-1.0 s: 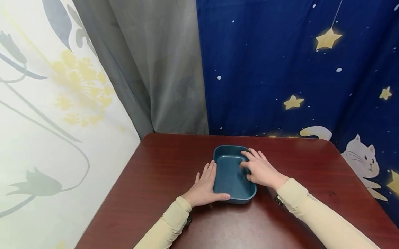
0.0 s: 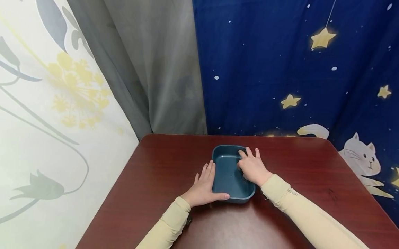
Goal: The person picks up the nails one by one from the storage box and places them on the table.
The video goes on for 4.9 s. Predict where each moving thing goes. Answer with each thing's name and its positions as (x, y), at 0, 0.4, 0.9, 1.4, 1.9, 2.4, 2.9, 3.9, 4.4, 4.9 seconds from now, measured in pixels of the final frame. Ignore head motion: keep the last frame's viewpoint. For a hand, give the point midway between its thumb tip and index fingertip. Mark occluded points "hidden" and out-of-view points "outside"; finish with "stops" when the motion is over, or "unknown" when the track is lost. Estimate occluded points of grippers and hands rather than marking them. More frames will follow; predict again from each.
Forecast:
thin metal nail: hidden (237, 175) (233, 170) (232, 168) (231, 163) (238, 158) (253, 161) (274, 176) (279, 180) (282, 183)
right hand: (238, 173) (239, 173) (235, 171) (233, 170) (232, 166) (239, 163) (254, 163) (276, 178) (281, 182) (284, 184)

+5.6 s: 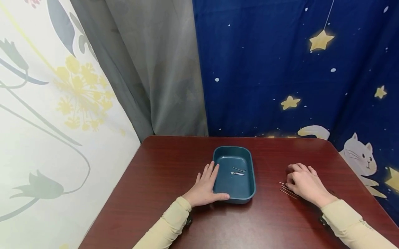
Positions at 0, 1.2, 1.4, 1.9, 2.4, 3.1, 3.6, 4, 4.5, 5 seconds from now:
thin metal nail: (238, 173) (238, 173) (238, 173) (238, 173) (240, 175) (239, 175) (236, 171) (232, 167) (222, 169) (209, 171)
left hand: (219, 180) (231, 173) (232, 174) (233, 173) (232, 174) (229, 180) (228, 177) (222, 173) (211, 175) (198, 178)
right hand: (285, 185) (246, 178) stops

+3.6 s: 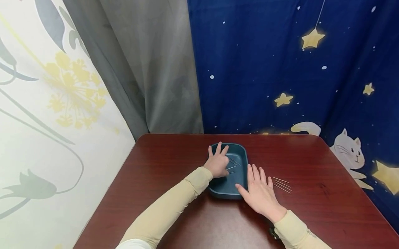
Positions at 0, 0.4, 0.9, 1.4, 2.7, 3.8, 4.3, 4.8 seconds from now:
thin metal nail: (231, 167) (227, 163) (217, 165) (204, 168) (188, 180) (187, 181) hidden hidden
left hand: (223, 173) (218, 169) (207, 171) (193, 175) (177, 187) (176, 188) (192, 167) (213, 166)

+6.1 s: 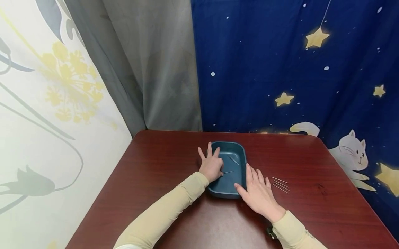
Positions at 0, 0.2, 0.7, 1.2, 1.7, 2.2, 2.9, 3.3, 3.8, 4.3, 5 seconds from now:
thin metal nail: (228, 172) (227, 172) (226, 173) (226, 171) (224, 168) (220, 165) (205, 167) (197, 172) (189, 180) (187, 184) (185, 184)
left hand: (219, 175) (218, 174) (219, 175) (220, 172) (218, 169) (214, 170) (194, 172) (187, 176) (179, 184) (175, 189) (174, 192)

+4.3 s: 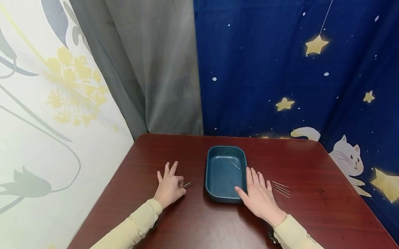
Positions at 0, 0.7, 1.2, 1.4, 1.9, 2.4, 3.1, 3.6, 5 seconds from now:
left hand: (177, 191) (176, 193) (177, 190) (183, 181) (213, 164) (221, 157) (225, 162) (221, 165) (219, 170)

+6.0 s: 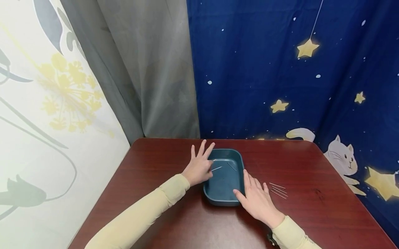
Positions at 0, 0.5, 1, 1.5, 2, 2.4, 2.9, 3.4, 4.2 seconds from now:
thin metal nail: (216, 169) (208, 170) (201, 177) (194, 185) (187, 191) (186, 191) (185, 192) hidden hidden
left hand: (207, 172) (198, 175) (190, 182) (182, 192) (175, 197) (175, 197) (175, 196) (194, 176) (220, 163)

